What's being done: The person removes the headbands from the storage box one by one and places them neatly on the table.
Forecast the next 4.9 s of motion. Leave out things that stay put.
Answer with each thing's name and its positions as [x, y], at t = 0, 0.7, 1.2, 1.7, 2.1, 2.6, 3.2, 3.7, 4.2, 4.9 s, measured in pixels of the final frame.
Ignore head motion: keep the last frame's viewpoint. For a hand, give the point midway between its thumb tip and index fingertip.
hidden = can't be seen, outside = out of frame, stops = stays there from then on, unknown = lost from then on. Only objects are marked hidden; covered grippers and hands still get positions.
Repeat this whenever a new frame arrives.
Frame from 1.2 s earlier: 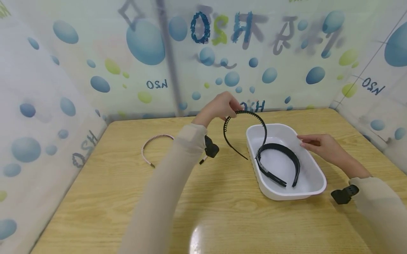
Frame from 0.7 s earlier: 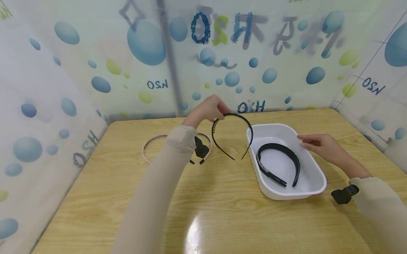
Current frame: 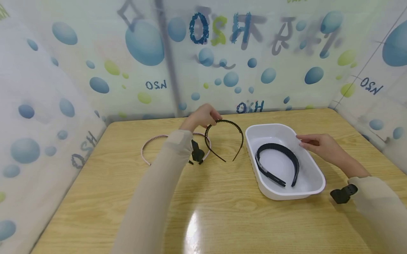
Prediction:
thin black toothed headband: [224, 140] [227, 144] [228, 144] stops
left hand: [215, 122] [217, 127] [218, 128] [220, 129] [221, 130] [221, 132] [221, 133] [222, 129] [236, 117] [259, 119]

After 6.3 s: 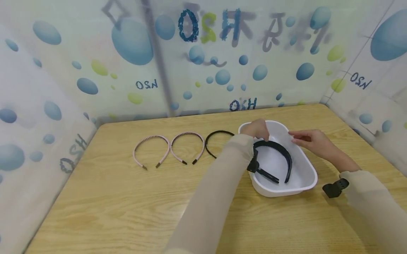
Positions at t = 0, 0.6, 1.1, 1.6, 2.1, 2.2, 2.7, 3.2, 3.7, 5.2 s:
dark comb headband with long teeth: [271, 161] [271, 161] [271, 160] [273, 158] [272, 151] [272, 150] [267, 137] [258, 129] [244, 127] [187, 144]
left hand: [261, 138] [260, 141] [261, 140] [262, 138] [265, 130] [265, 128] [260, 114] [250, 106] [237, 103] [178, 123]

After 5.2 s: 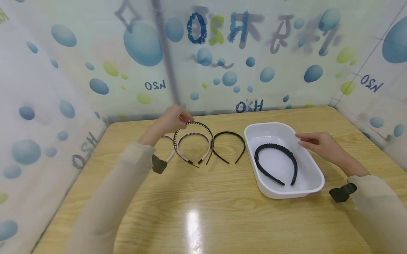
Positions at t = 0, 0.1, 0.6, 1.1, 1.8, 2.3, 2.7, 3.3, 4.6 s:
dark comb headband with long teeth: [193, 143] [190, 145] [175, 151] [163, 160] [152, 177] [152, 185] [153, 188] stops
left hand: [185, 123] [182, 125] [166, 131] [155, 138] [147, 154] [148, 161] [149, 165] stops

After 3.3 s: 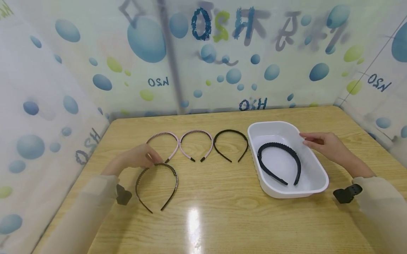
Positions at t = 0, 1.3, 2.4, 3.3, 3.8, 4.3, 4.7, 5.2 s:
left hand: [153, 164] [155, 162] [188, 141] [235, 130] [260, 133] [273, 137] stops

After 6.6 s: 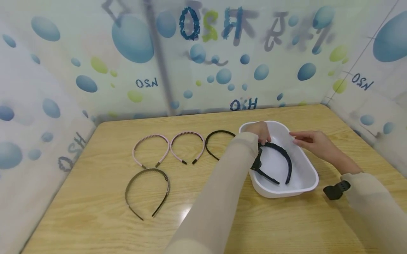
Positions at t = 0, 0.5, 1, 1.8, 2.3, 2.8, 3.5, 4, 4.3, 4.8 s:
thick black ridged headband: [272, 163] [272, 162] [272, 159] [269, 148] [263, 137] [249, 134] [228, 139] [213, 144] [205, 148] [195, 157]
left hand: [262, 143] [262, 143] [264, 140] [265, 125] [258, 112] [245, 110] [227, 114] [213, 120] [205, 125] [195, 134]

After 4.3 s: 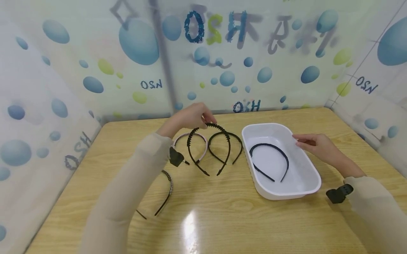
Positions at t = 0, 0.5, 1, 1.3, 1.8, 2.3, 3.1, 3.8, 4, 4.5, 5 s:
thick black ridged headband: [209, 149] [198, 158] [193, 170] [191, 176] [192, 184] [192, 187] stops
left hand: [208, 126] [198, 135] [192, 146] [191, 152] [190, 159] [190, 163] [191, 164] [191, 166] [191, 166] [193, 164] [204, 153]

